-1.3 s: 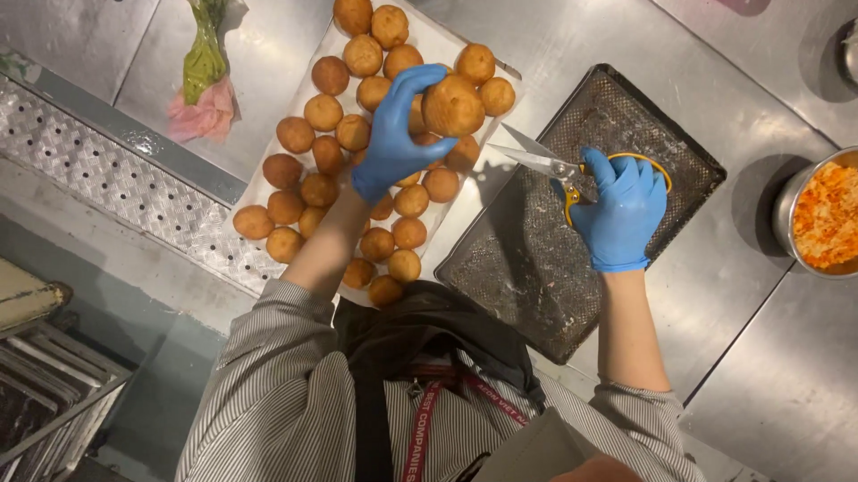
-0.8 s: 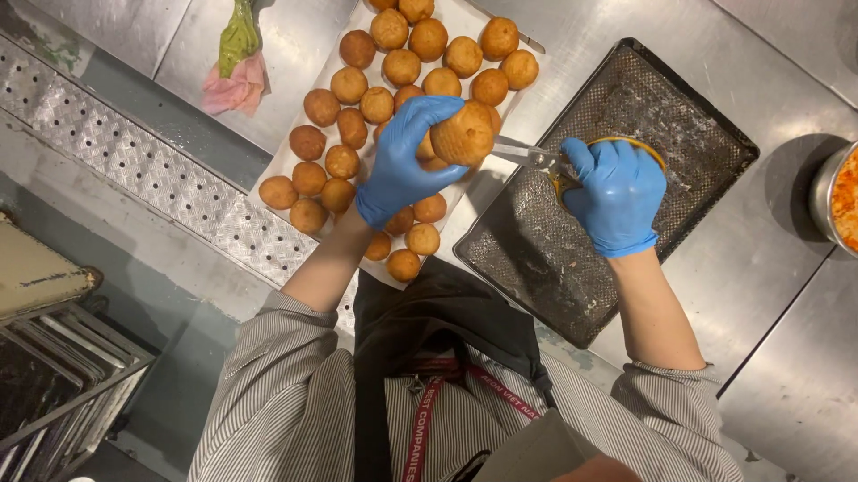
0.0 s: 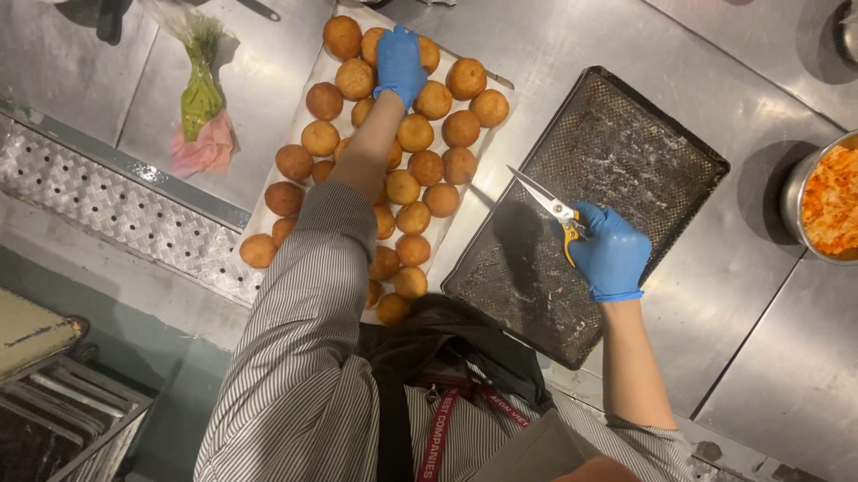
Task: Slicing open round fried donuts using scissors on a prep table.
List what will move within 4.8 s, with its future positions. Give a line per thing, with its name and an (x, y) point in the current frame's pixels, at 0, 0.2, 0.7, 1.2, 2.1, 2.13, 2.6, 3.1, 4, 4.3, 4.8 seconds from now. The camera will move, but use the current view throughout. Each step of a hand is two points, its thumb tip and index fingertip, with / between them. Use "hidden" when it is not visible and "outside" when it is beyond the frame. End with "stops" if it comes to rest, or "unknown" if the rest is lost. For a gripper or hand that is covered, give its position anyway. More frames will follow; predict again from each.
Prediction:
yellow-handled scissors: (563, 213) (566, 212) (570, 202) (540, 225) (576, 228) (576, 228) (583, 218) (542, 235) (551, 224) (555, 220) (553, 214)
round fried donut: (420, 55) (402, 62) stops
round fried donut: (466, 78) (466, 78) (464, 111) (441, 200) (456, 71) (453, 75) (438, 81) stops
round fried donut: (489, 108) (489, 108) (489, 108) (489, 108) (489, 108) (489, 108) (486, 109) (439, 212) (482, 143) (466, 100) (470, 108)
left hand: (424, 57)/(417, 33) (447, 71)/(445, 37) (468, 138)/(458, 85) (442, 220)/(434, 174) (456, 79)/(455, 48) (455, 82)/(454, 53) (473, 125)/(487, 96) (443, 223)/(435, 179) (478, 161)/(488, 128) (457, 107)/(462, 84) (425, 110)/(415, 74)
right hand: (559, 221)/(573, 205) (564, 220)/(580, 206) (572, 212)/(591, 189) (569, 234)/(560, 204) (576, 236)/(591, 224) (576, 237)/(593, 224) (578, 225)/(603, 211) (568, 250)/(560, 215) (548, 235)/(559, 225) (557, 229)/(569, 217) (551, 218)/(566, 202)

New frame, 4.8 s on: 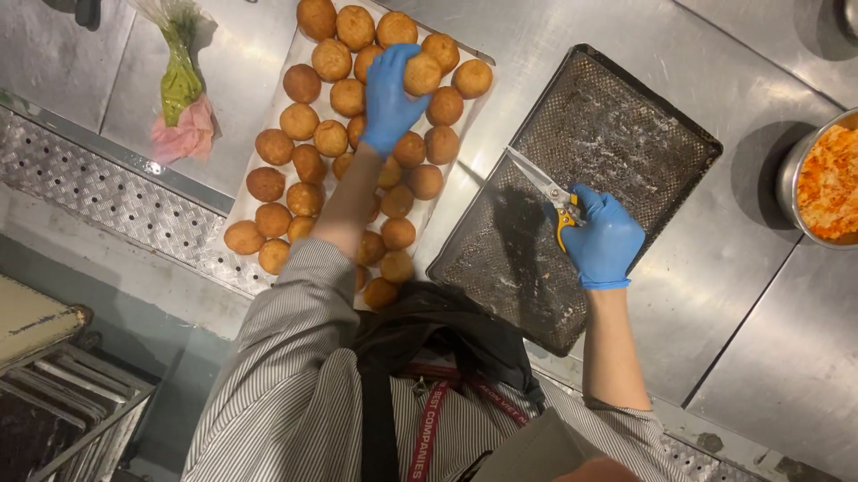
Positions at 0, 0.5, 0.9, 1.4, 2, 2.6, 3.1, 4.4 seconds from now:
yellow-handled scissors: (560, 197) (532, 216) (504, 227) (559, 218) (571, 212) (545, 213) (513, 218) (549, 146)
round fried donut: (421, 74) (416, 188) (427, 225) (428, 87) (405, 90) stops
round fried donut: (445, 106) (445, 106) (445, 106) (445, 106) (455, 107) (426, 160) (427, 203) (441, 105)
left hand: (430, 89)/(419, 51) (433, 204)/(412, 152) (435, 229)/(433, 194) (428, 95)/(427, 59) (450, 120)/(441, 102) (430, 185)/(415, 134) (438, 226)/(422, 183) (434, 121)/(431, 93)
right hand: (558, 201)/(574, 185) (571, 221)/(559, 200) (537, 228)/(532, 221) (556, 226)/(568, 212) (571, 221)/(585, 210) (555, 221)/(568, 200) (548, 226)/(533, 197) (533, 162)/(539, 153)

